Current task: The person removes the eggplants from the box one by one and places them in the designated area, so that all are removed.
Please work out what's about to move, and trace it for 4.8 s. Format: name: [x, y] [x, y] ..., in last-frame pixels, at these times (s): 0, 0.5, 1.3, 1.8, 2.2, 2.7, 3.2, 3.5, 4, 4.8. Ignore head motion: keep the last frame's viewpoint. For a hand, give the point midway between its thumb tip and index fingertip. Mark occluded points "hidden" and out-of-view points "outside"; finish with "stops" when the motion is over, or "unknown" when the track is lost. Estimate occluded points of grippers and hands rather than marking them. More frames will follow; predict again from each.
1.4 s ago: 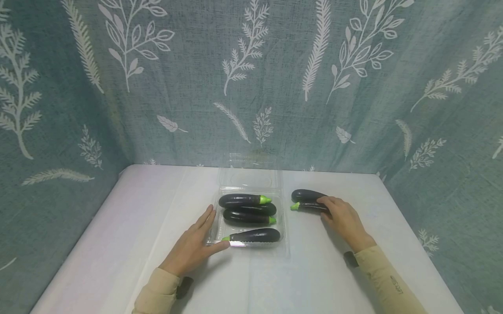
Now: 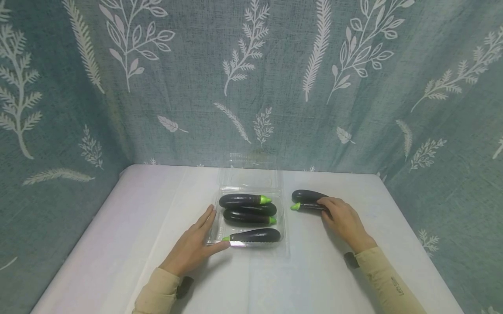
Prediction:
right hand: [314, 206] [313, 206] [307, 199] [297, 187] [283, 181] [264, 181] [244, 179] [235, 182] [229, 192] [231, 201]

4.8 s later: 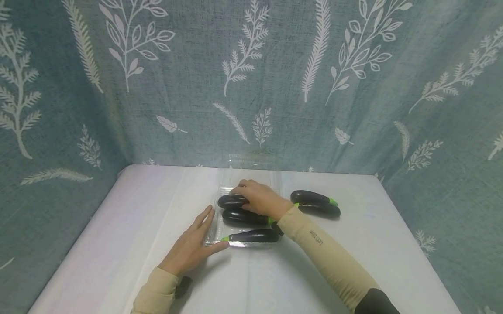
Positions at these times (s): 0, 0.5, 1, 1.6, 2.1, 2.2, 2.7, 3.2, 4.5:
dark purple eggplant with green stem: [242, 201] [241, 203] [241, 204] [240, 200] [243, 199] [244, 198] [252, 193] [270, 191] [308, 196]
right hand: [230, 201] [229, 203] [229, 203] [228, 201] [230, 199] [232, 199] [242, 195] [260, 193] [299, 197]

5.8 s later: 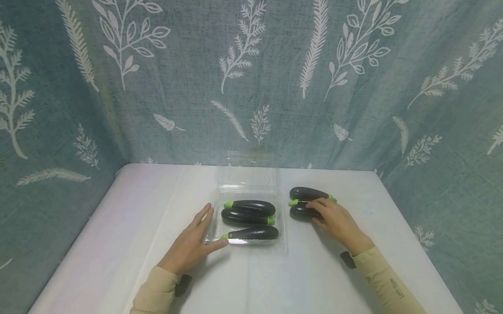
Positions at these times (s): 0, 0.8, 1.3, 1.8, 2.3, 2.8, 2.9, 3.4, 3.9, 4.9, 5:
right hand: [303, 212] [303, 212] [302, 209] [296, 208] [282, 211] [262, 217] [259, 219] [249, 226] [248, 231] stops

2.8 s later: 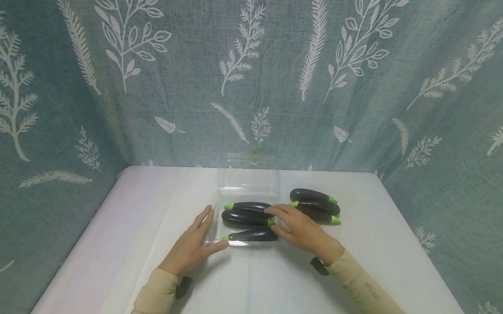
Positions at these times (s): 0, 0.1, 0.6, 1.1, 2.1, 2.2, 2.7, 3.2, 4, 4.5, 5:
dark purple eggplant with green stem: [253, 235] [253, 235] [253, 235] [252, 235] [250, 234] [250, 234] [249, 233] [253, 224] [269, 216] [290, 209] [309, 211]
right hand: [262, 219] [259, 221] [250, 228] [248, 233] [246, 232] [246, 232] [247, 230] [251, 222] [270, 217] [290, 212] [308, 214]

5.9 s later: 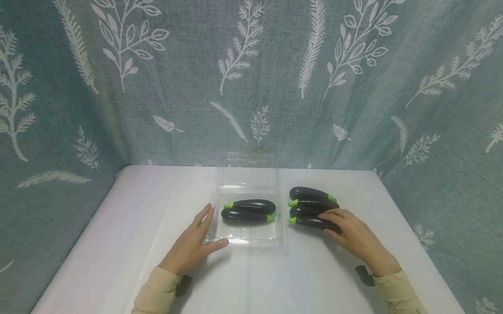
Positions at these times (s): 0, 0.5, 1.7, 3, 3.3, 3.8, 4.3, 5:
right hand: [316, 222] [315, 225] [316, 221] [285, 211] [274, 211] [257, 214] [247, 214] [242, 212]

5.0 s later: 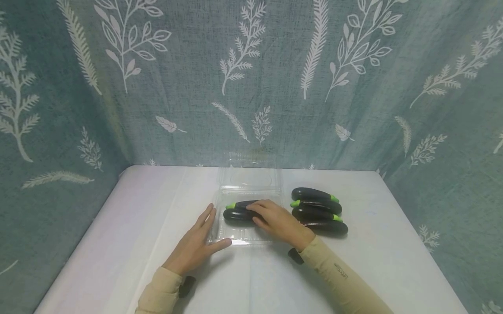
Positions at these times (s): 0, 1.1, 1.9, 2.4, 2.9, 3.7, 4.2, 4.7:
dark purple eggplant with green stem: [248, 216] [249, 221] [249, 222] [249, 224] [249, 223] [255, 217] [267, 216] [295, 217]
right hand: [244, 212] [241, 222] [239, 220] [238, 223] [238, 221] [244, 214] [258, 214] [284, 216]

